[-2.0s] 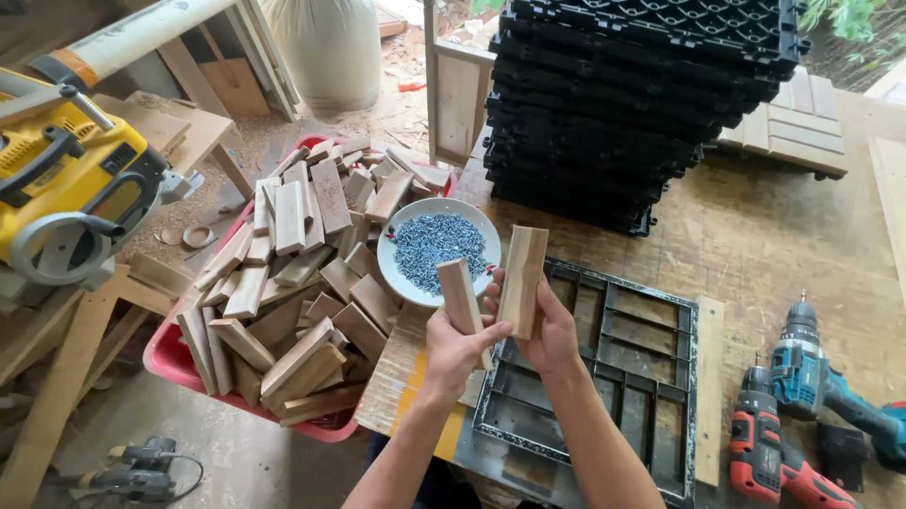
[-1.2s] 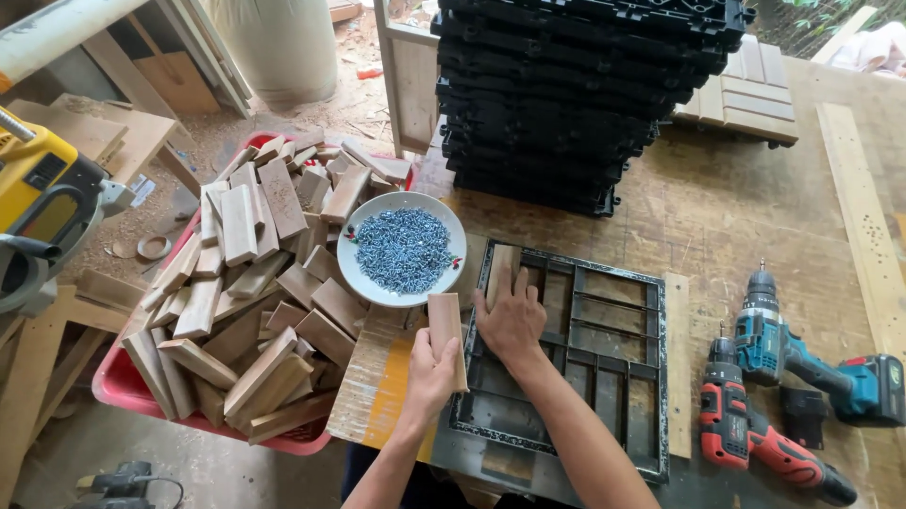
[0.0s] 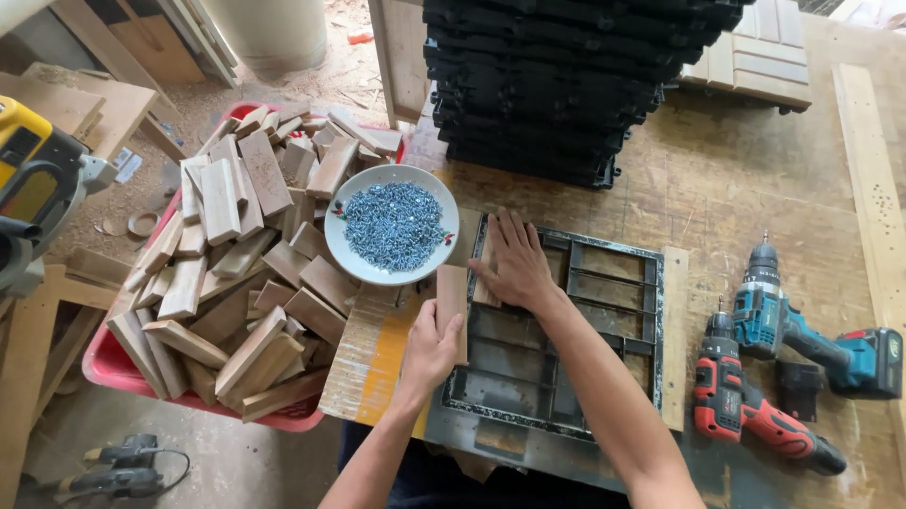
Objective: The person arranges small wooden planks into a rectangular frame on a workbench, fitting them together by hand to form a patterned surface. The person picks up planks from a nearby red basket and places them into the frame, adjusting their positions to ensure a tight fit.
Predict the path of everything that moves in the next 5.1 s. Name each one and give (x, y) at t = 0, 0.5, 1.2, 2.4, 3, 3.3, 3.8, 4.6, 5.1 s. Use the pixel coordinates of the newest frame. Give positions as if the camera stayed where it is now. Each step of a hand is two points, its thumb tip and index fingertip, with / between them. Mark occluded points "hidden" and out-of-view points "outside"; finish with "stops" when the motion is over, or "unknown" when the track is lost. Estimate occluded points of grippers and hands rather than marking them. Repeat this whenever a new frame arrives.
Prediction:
pinkish wooden plank: (452, 314) (523, 280) (524, 290) (524, 263) stops
brown wooden plank: (316, 317) (316, 317) (316, 317) (316, 317) (316, 317) (316, 317) (279, 301) (439, 280) (590, 288)
light tan wooden plank: hidden hidden hidden hidden hidden (244, 353) (237, 353) (388, 314) (514, 302)
left hand: (458, 314)/(448, 308) (522, 292)/(519, 274) (511, 275)/(519, 270) (510, 300)/(514, 260) (447, 312)/(443, 295) (298, 306)/(272, 287) (276, 316)/(277, 310) (383, 261)/(393, 268) (516, 279)/(507, 263)
right hand: (467, 259)/(491, 218) (531, 297)/(530, 280) (554, 309)/(536, 290) (509, 313)/(523, 240) (524, 289)/(528, 246) (413, 265)/(402, 249) (316, 318)/(308, 288) (452, 238)/(443, 219) (606, 254)/(607, 241)

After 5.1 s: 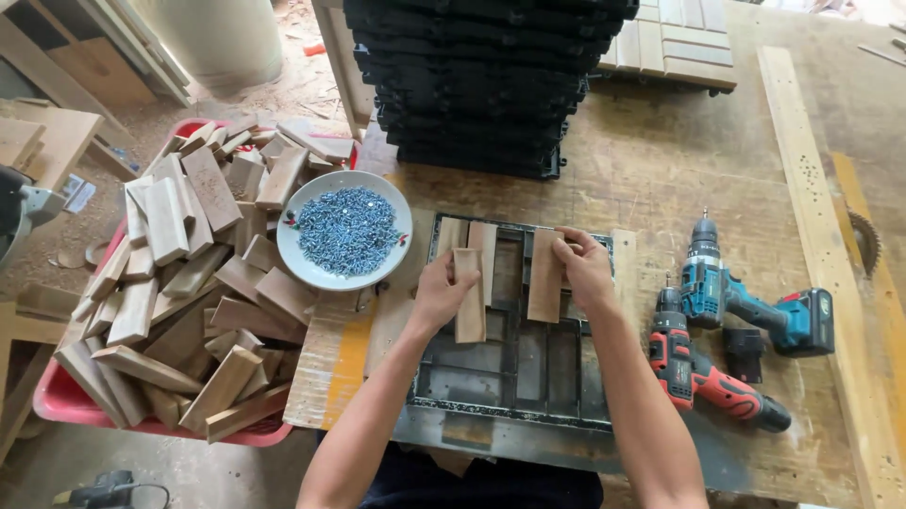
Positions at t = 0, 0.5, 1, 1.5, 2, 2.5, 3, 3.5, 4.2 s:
brown wooden plank: (545, 276) (513, 265) stops
light tan wooden plank: (469, 294) (464, 294) (464, 294) (482, 280) (554, 269) (590, 244) (567, 246) stops
left hand: (471, 272)/(463, 258) (469, 268)/(458, 251) (470, 268)/(459, 250) (477, 261)/(469, 227) (526, 273)/(525, 236) (539, 299)/(524, 234) (540, 305)/(521, 230) (552, 302)/(538, 241) (521, 294)/(512, 251)
right hand: (557, 242)/(558, 229) (525, 231)/(529, 221) (502, 258)/(520, 224) (502, 270)/(500, 252) (569, 270)/(552, 251) (585, 268)/(586, 230) (566, 261)/(562, 236) (550, 275)/(562, 244) (525, 271)/(544, 240)

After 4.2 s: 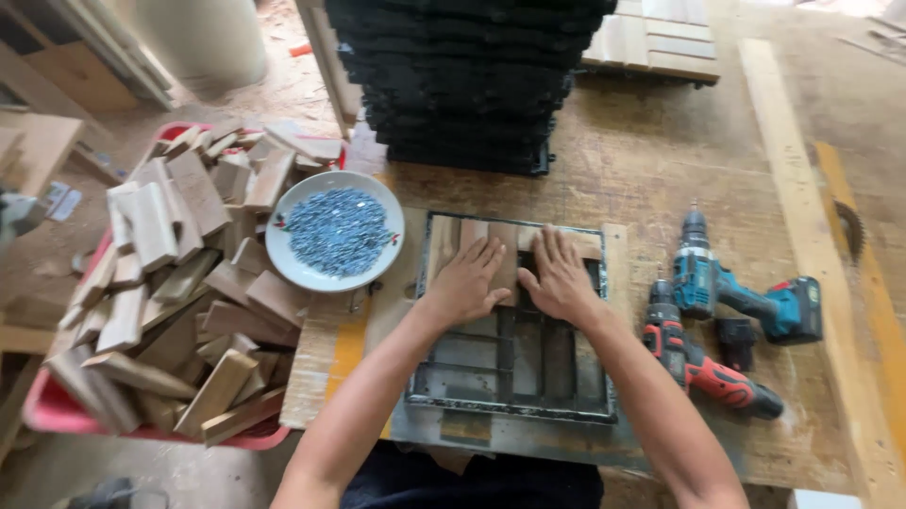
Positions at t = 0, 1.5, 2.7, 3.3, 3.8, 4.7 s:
tan wooden plank: (197, 194) (362, 205) (504, 267) (563, 272) stops
cream wooden plank: (153, 226) (239, 267) (466, 270) (474, 258) stops
left hand: (512, 292)/(503, 250) (274, 268)/(278, 264) (477, 275)/(464, 256) (470, 252)/(487, 258) (465, 256)/(477, 254) (467, 253)/(477, 255)
right hand: (516, 269)/(534, 238) (390, 203)/(339, 225) (517, 269)/(487, 291) (575, 287)/(572, 255) (566, 287)/(563, 265) (538, 281)/(534, 257)

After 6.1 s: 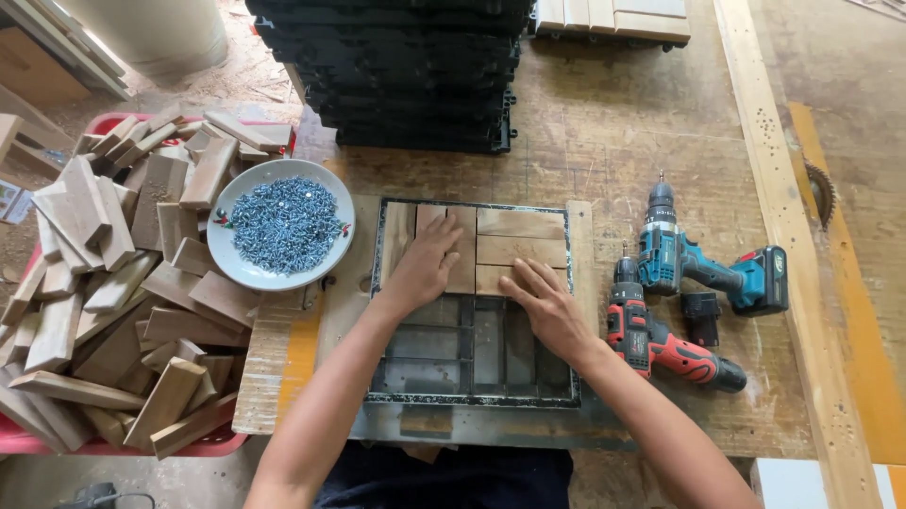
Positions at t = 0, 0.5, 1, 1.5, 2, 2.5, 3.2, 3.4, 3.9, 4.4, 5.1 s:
tan wooden plank: (521, 252) (521, 252) (521, 252) (521, 252) (521, 252) (521, 251) (555, 205) (539, 267) (532, 252) (578, 302) (519, 279)
cream wooden plank: (520, 281) (521, 280) (522, 280) (520, 279) (520, 279) (520, 279) (525, 282) (513, 256) (509, 249) (522, 252) (519, 253)
left hand: (457, 251)/(462, 229) (486, 298)/(477, 244) (487, 294)/(483, 264) (509, 293)/(492, 239) (494, 300)/(483, 230) (489, 328)/(474, 224) (501, 302)/(499, 263) (500, 275)/(494, 239) (489, 262)/(485, 233) (498, 278)/(503, 243) (467, 271)/(473, 241)
right hand: (522, 295)/(500, 281) (541, 293)/(567, 265) (545, 293)/(570, 271) (531, 266)/(554, 242) (512, 265)/(536, 228) (471, 293)/(491, 235) (569, 198)/(566, 191) (523, 314)/(524, 231) (532, 268)/(525, 236) (560, 312)/(560, 255) (478, 299)/(484, 242)

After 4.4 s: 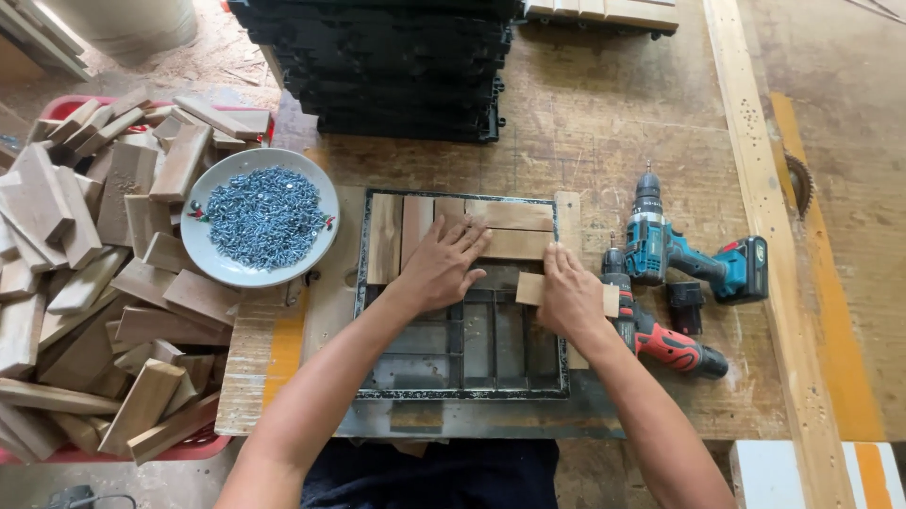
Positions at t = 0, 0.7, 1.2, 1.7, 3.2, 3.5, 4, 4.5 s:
tan wooden plank: (566, 294) (509, 272) (507, 276) (509, 273) stops
left hand: (487, 271)/(491, 236) (456, 264)/(461, 234) (473, 301)/(479, 257) (478, 280)/(481, 265) (487, 312)/(491, 269) (468, 310)/(477, 258) (447, 312)/(430, 229) (406, 291)/(372, 226)
right hand: (548, 304)/(548, 246) (467, 293)/(472, 235) (481, 306)/(498, 245) (504, 289)/(511, 251) (492, 266)/(518, 220) (471, 288)/(487, 225) (467, 224)/(485, 171) (449, 241)/(465, 198)

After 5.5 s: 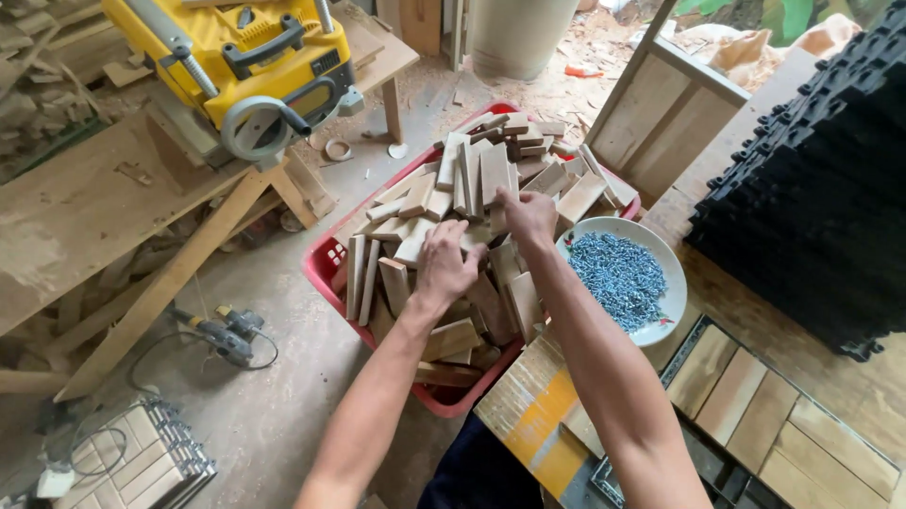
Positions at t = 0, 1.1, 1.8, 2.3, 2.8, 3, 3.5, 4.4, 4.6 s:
honey-toned wooden plank: hidden (761, 507) (694, 449) (746, 477) (710, 455) (722, 462) (709, 457) stops
light brown wooden plank: hidden (637, 420) (612, 426) (715, 448) (728, 494) (684, 478) (677, 478) (682, 483) (684, 483)
left hand: (484, 248)/(468, 226) (641, 386)/(658, 412) (632, 416)/(628, 391) (767, 477)/(698, 387) (654, 433)/(692, 410) (657, 440)/(691, 415) (621, 468)/(643, 429) (632, 468)/(649, 438) (643, 470)/(659, 432)
right hand: (493, 190)/(502, 199) outside/(756, 476) (698, 472)/(692, 449) (724, 488)/(716, 451) outside/(748, 481) (668, 499)/(689, 465) outside/(729, 489) outside outside

